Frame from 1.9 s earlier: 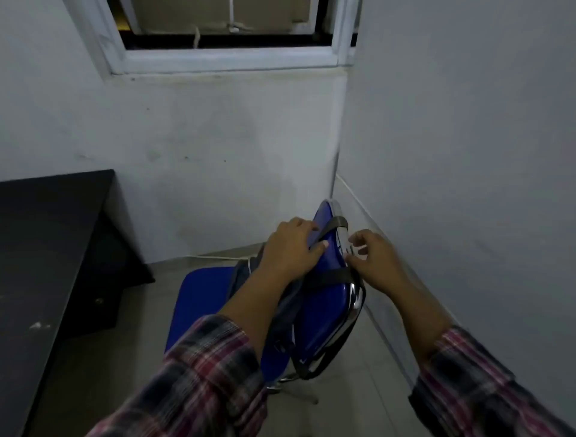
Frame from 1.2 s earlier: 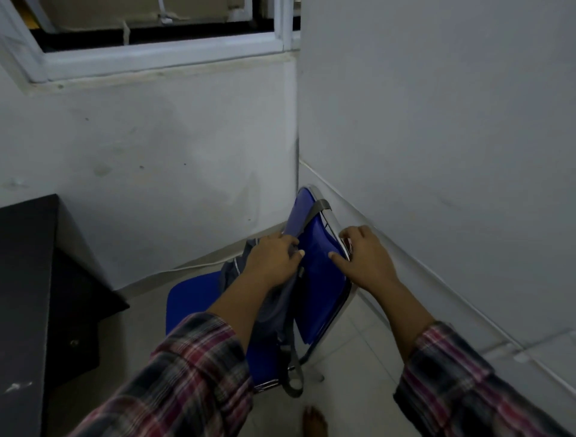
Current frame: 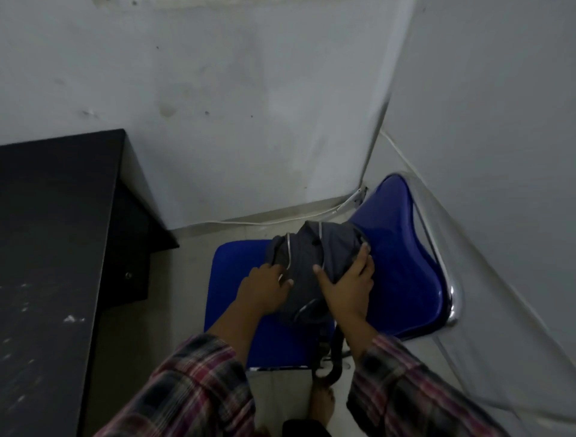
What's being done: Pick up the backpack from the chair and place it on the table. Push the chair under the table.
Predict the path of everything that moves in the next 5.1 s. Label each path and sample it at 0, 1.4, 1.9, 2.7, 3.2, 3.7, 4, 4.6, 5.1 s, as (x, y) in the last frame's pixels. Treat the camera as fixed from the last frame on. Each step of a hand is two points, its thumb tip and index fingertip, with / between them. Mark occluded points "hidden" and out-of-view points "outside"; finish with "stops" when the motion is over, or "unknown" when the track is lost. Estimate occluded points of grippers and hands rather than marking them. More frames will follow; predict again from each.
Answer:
dark gray backpack: (315, 268) (75, 147) outside outside outside (4, 153) stops
blue chair with chrome frame: (311, 329) (311, 329) (311, 329) (311, 329) (311, 329) (311, 329) (311, 329) (311, 329) (321, 309)
left hand: (292, 280)/(282, 277) (53, 223)/(140, 198) outside outside outside outside (80, 180)/(62, 180) (315, 254)/(296, 236) (475, 319)/(419, 267)
right hand: (315, 263)/(365, 245) (26, 30)/outside outside (66, 142)/(85, 126) (37, 188)/(42, 163) (70, 180)/(77, 159) (151, 188)/(158, 165) (371, 211)/(374, 185) (423, 243)/(431, 209)

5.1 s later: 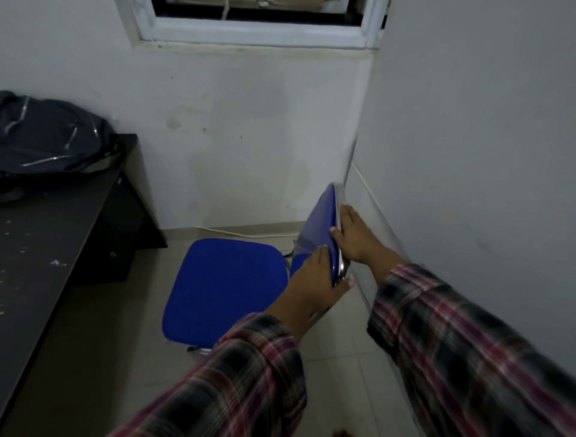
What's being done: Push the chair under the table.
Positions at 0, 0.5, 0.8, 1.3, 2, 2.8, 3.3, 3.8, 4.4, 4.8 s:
blue chair with chrome frame: (261, 287) (277, 295) (285, 316) outside outside outside (102, 427) (125, 372) (60, 352) (57, 348)
left hand: (354, 281)/(327, 246) (347, 285)/(323, 251) (354, 321)/(334, 283) outside/(309, 408) outside outside (91, 423)/outside (110, 341)/(74, 386) (17, 337)/(2, 384) (13, 347)/(2, 394)
right hand: (331, 228)/(345, 206) (331, 230)/(347, 197) (340, 254)/(358, 215) (309, 362)/(333, 294) outside outside (99, 366)/(115, 348) (106, 317)/(120, 310) (15, 310)/(48, 304) (41, 310)/(38, 300)

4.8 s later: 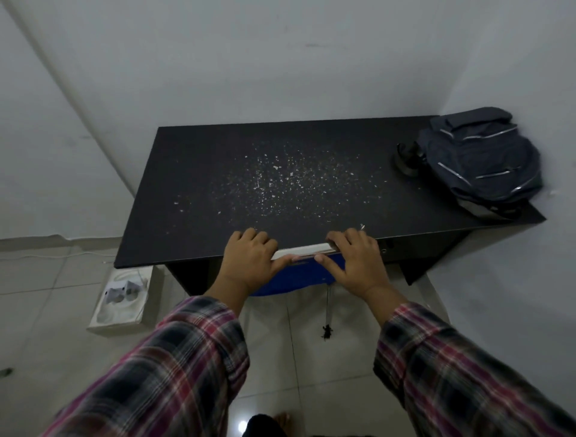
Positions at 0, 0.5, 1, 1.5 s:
blue chair with chrome frame: (295, 275) (306, 303) (304, 285) (301, 287)
left hand: (292, 252)/(266, 256) (291, 277)/(268, 272) (287, 260)/(268, 258) (284, 261)/(266, 259)
right hand: (320, 253)/(328, 243) (328, 279)/(337, 265) (326, 258)/(332, 242) (322, 259)/(330, 244)

